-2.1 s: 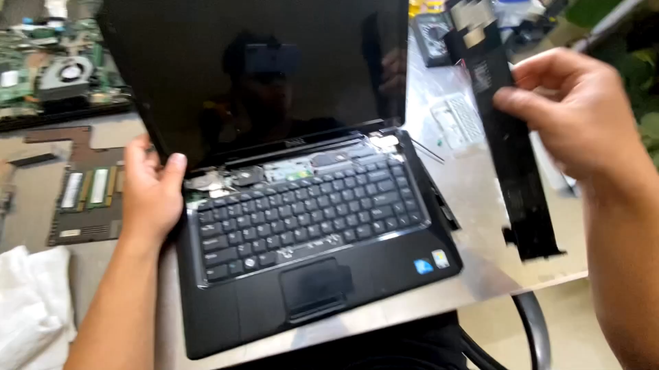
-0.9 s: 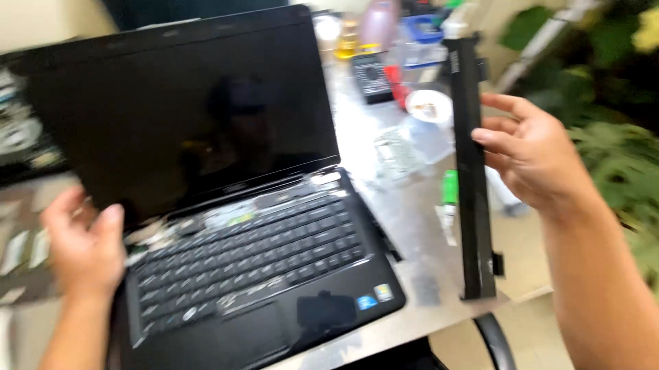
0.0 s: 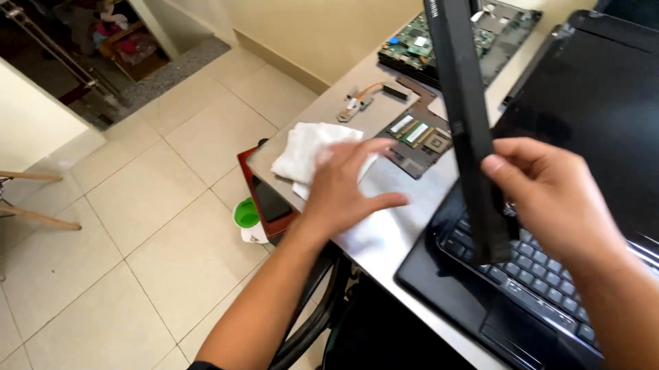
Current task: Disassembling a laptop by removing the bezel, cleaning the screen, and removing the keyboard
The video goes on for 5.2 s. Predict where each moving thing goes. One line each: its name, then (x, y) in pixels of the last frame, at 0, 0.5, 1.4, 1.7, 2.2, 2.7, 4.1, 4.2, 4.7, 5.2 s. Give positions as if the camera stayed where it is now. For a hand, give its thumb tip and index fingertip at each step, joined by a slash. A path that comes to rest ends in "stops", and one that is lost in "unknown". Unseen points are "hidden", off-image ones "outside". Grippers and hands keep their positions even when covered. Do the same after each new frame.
long black plastic bezel strip: (466, 118) (371, 145) (343, 172) stops
white cleaning cloth: (309, 149) (302, 159) (519, 205) outside outside outside outside hidden outside outside
off-white cloth: (302, 189) (255, 150) (454, 186) (581, 245) outside outside outside stops
left hand: (407, 203)/(393, 144) (247, 162)/(240, 161) (505, 234)/(506, 190) (597, 243)/(604, 229) outside outside outside outside outside outside
right hand: (485, 162)/(471, 157) (364, 162)/(368, 131) (548, 189)/(518, 190) outside unknown

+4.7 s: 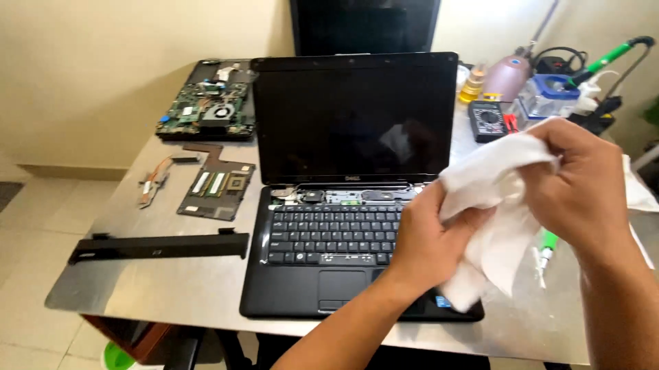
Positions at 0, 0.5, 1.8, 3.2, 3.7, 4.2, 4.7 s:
black Dell laptop: (352, 200) (352, 200) (363, 200) (325, 215) (328, 217) (334, 207) (345, 206)
white cleaning cloth: (494, 206) (418, 123) (461, 152) outside (610, 151) (629, 170) (629, 170)
green-handled screwdriver: (549, 245) (549, 245) (549, 245) (549, 245) (549, 245) (549, 237) (547, 230)
left hand: (489, 210)/(473, 188) (362, 152)/(367, 150) (255, 94)/(265, 86) (251, 120)/(256, 118) (252, 153)/(258, 154) (255, 147)/(260, 166) (263, 150)/(268, 153)
right hand: (521, 158)/(522, 159) (417, 127)/(427, 103) (499, 145)/(492, 128) outside (613, 155)/(625, 141) (534, 235)/(548, 216) (552, 231)/(537, 221)

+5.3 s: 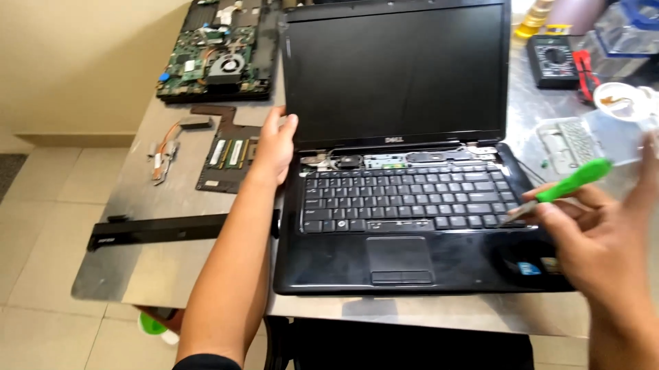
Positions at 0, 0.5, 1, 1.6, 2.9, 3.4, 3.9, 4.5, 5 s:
black Dell laptop: (394, 164) (401, 166) (409, 162) (394, 168) (403, 184) (390, 166) stops
green-handled screwdriver: (561, 189) hidden hidden (633, 223) (604, 237) (545, 182) (492, 133) (323, 182) (303, 166)
left hand: (294, 117)/(295, 108) (289, 118)/(285, 96) (288, 116)/(282, 83) (298, 117)/(267, 90) unknown
right hand: (544, 203)/(553, 185) (599, 237)/(599, 236) (578, 266)/(577, 230) (635, 216)/(634, 202) (598, 236)/(603, 218) unknown

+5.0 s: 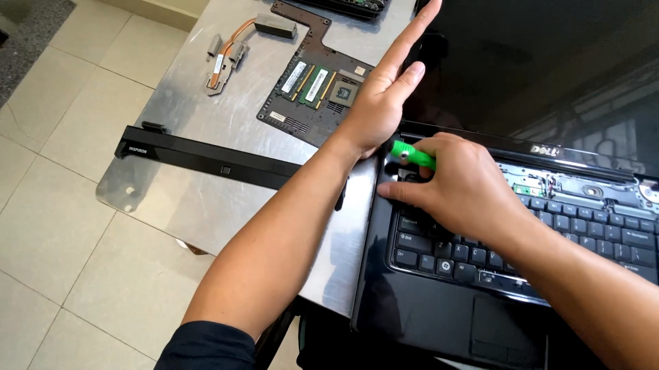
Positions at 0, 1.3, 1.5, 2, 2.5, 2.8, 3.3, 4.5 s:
green-handled screwdriver: (414, 156) (460, 243) (456, 240) (456, 242) (598, 233) outside outside outside
left hand: (423, 64)/(435, 7) (412, 215)/(403, 173) (415, 221)/(405, 170) (414, 223)/(402, 169) (414, 223)/(402, 170) (431, 225)/(437, 166) (513, 281)/(542, 205) outside/(593, 339)
right hand: (379, 188)/(408, 173) (428, 258)/(438, 192) (424, 261)/(438, 192) (423, 260)/(438, 193) (606, 260)/(603, 217) outside outside outside

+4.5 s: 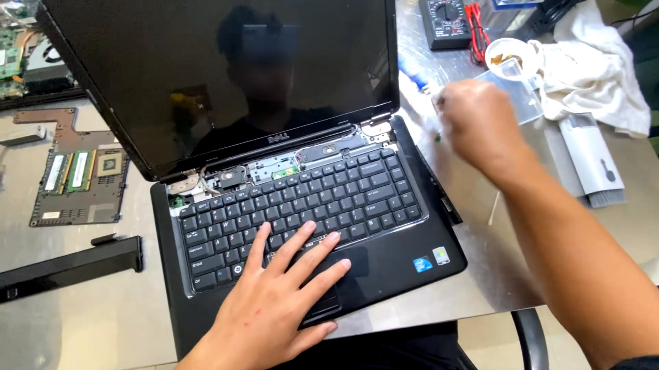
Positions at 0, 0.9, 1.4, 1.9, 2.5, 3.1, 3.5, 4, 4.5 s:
blue-handled screwdriver: (417, 77) (498, 96) (503, 75) (474, 67) (441, 79) (414, 84) (420, 94) (424, 79) (428, 87)
left hand: (336, 327)/(347, 263) (324, 325)/(341, 271) (355, 323)/(376, 260) (403, 267)/(409, 203) (395, 232)/(389, 182) (357, 74)/(364, 37) (479, 43)/(500, 41) (457, 71)/outside (374, 118)/(392, 102)
right hand: (443, 111)/(446, 111) (445, 125)/(445, 128) (452, 103)/(456, 103) (433, 96)/(434, 96) (404, 114)/(411, 113) (395, 124)/(396, 124) (398, 126)/(399, 127) (450, 68)/(459, 29) (442, 56)/(444, 33)

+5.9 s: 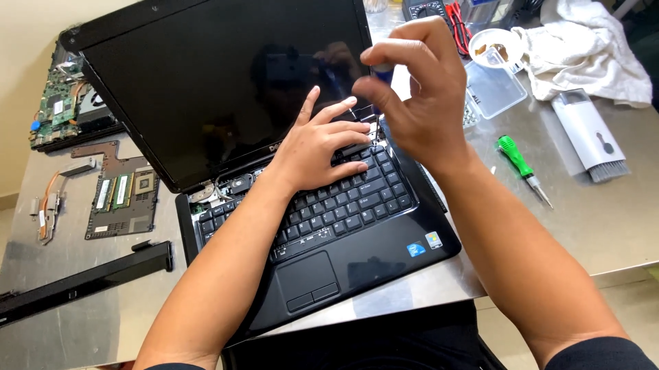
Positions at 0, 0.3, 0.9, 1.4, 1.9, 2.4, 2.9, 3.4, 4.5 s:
left hand: (367, 167)/(368, 143) (368, 166)/(368, 144) (368, 163)/(373, 147) (369, 162)/(373, 147) (366, 156)/(368, 147) (371, 144)/(373, 138) (376, 146)/(378, 144) stops
right hand: (356, 72)/(364, 53) (362, 74)/(369, 51) (359, 79)/(369, 46) (384, 64)/(383, 35) (364, 90)/(372, 43) (394, 63)/(393, 36) (382, 79)/(386, 47) (397, 57)/(396, 36) (381, 69)/(387, 46)

